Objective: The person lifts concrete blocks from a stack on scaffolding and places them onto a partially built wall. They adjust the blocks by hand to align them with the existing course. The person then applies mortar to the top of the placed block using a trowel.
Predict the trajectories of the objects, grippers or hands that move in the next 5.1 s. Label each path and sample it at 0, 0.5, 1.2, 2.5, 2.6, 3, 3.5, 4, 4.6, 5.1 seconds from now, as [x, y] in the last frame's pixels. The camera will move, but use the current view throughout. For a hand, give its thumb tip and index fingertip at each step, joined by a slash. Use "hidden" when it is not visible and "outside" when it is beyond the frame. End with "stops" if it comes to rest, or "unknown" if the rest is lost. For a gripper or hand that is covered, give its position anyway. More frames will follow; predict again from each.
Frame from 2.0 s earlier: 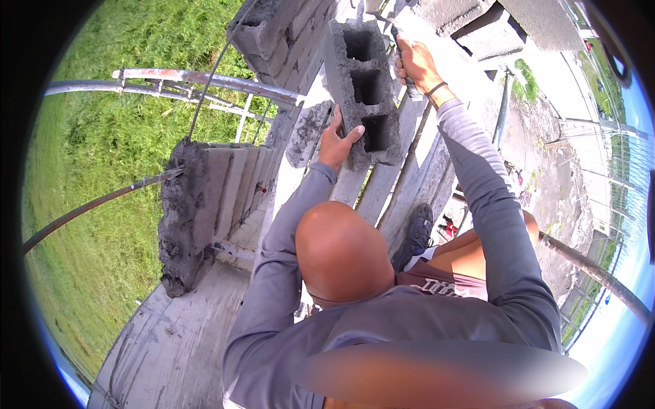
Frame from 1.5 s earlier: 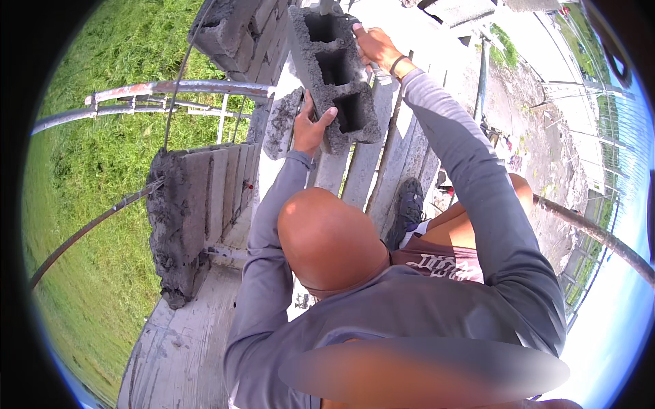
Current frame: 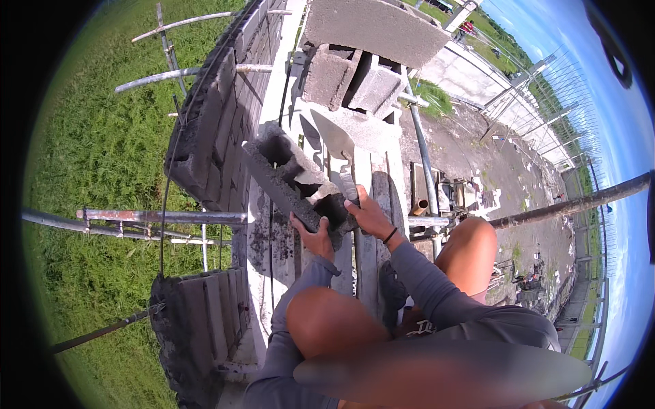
metal trowel with dark handle: [343, 164] [284, 134] [273, 140] [278, 144] [274, 154] [278, 135] [276, 140] [282, 130] [285, 136] [278, 144]
right hand: [346, 201]/[355, 185] [290, 160]/[292, 163] [276, 158]/[282, 167] [277, 165]/[291, 166] [279, 170]/[294, 172] [281, 151]/[291, 160] [279, 152]/[283, 164] [285, 149]/[292, 158] [288, 154]/[300, 164] [284, 161]/[298, 171]

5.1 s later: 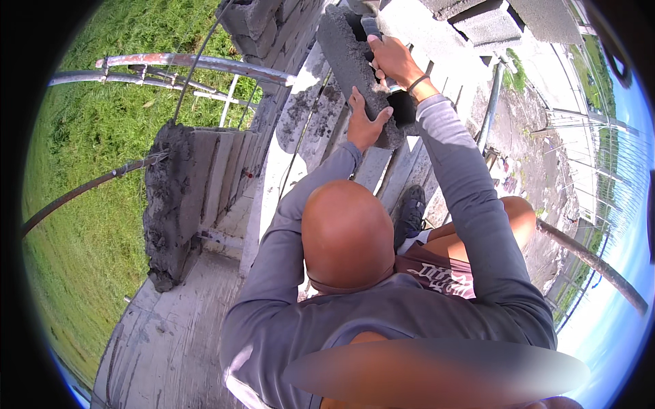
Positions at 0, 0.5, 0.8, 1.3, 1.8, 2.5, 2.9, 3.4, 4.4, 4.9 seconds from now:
metal trowel with dark handle: [368, 20] [377, 13] [379, 4] outside [374, 10] outside [382, 3] outside [397, 4] [390, 7]
left hand: [392, 111]/[350, 88] [391, 112]/[349, 89] [392, 112]/[349, 89] [382, 109]/[345, 87] [359, 78]/[340, 67] [358, 74]/[342, 68] [359, 74]/[337, 67] [359, 72]/[339, 61] [354, 76]/[336, 69] [356, 74]/[333, 64]
right hand: [368, 39]/[376, 55] [372, 23]/[383, 30] [378, 21]/[376, 33] [422, 14]/[420, 21] [389, 28]/[392, 37] [395, 22]/[401, 27] [391, 22]/[399, 25] [395, 22]/[398, 29] [400, 26]/[403, 32] [399, 28]/[401, 36]

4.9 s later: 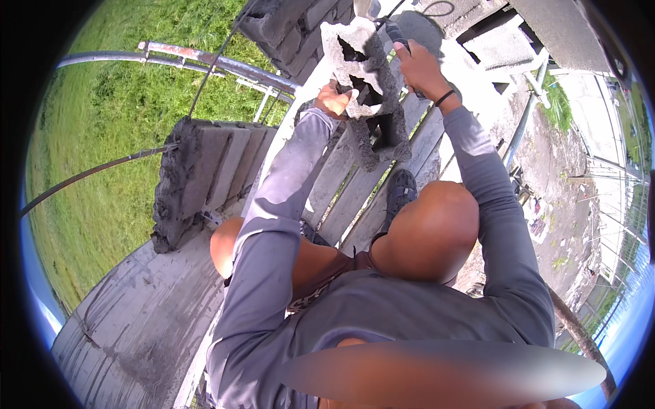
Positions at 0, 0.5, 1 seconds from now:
metal trowel with dark handle: [388, 24] [377, 37] [380, 22]
right hand: [394, 46]/[402, 55] [388, 55]/[395, 71] [387, 38]/[399, 38]

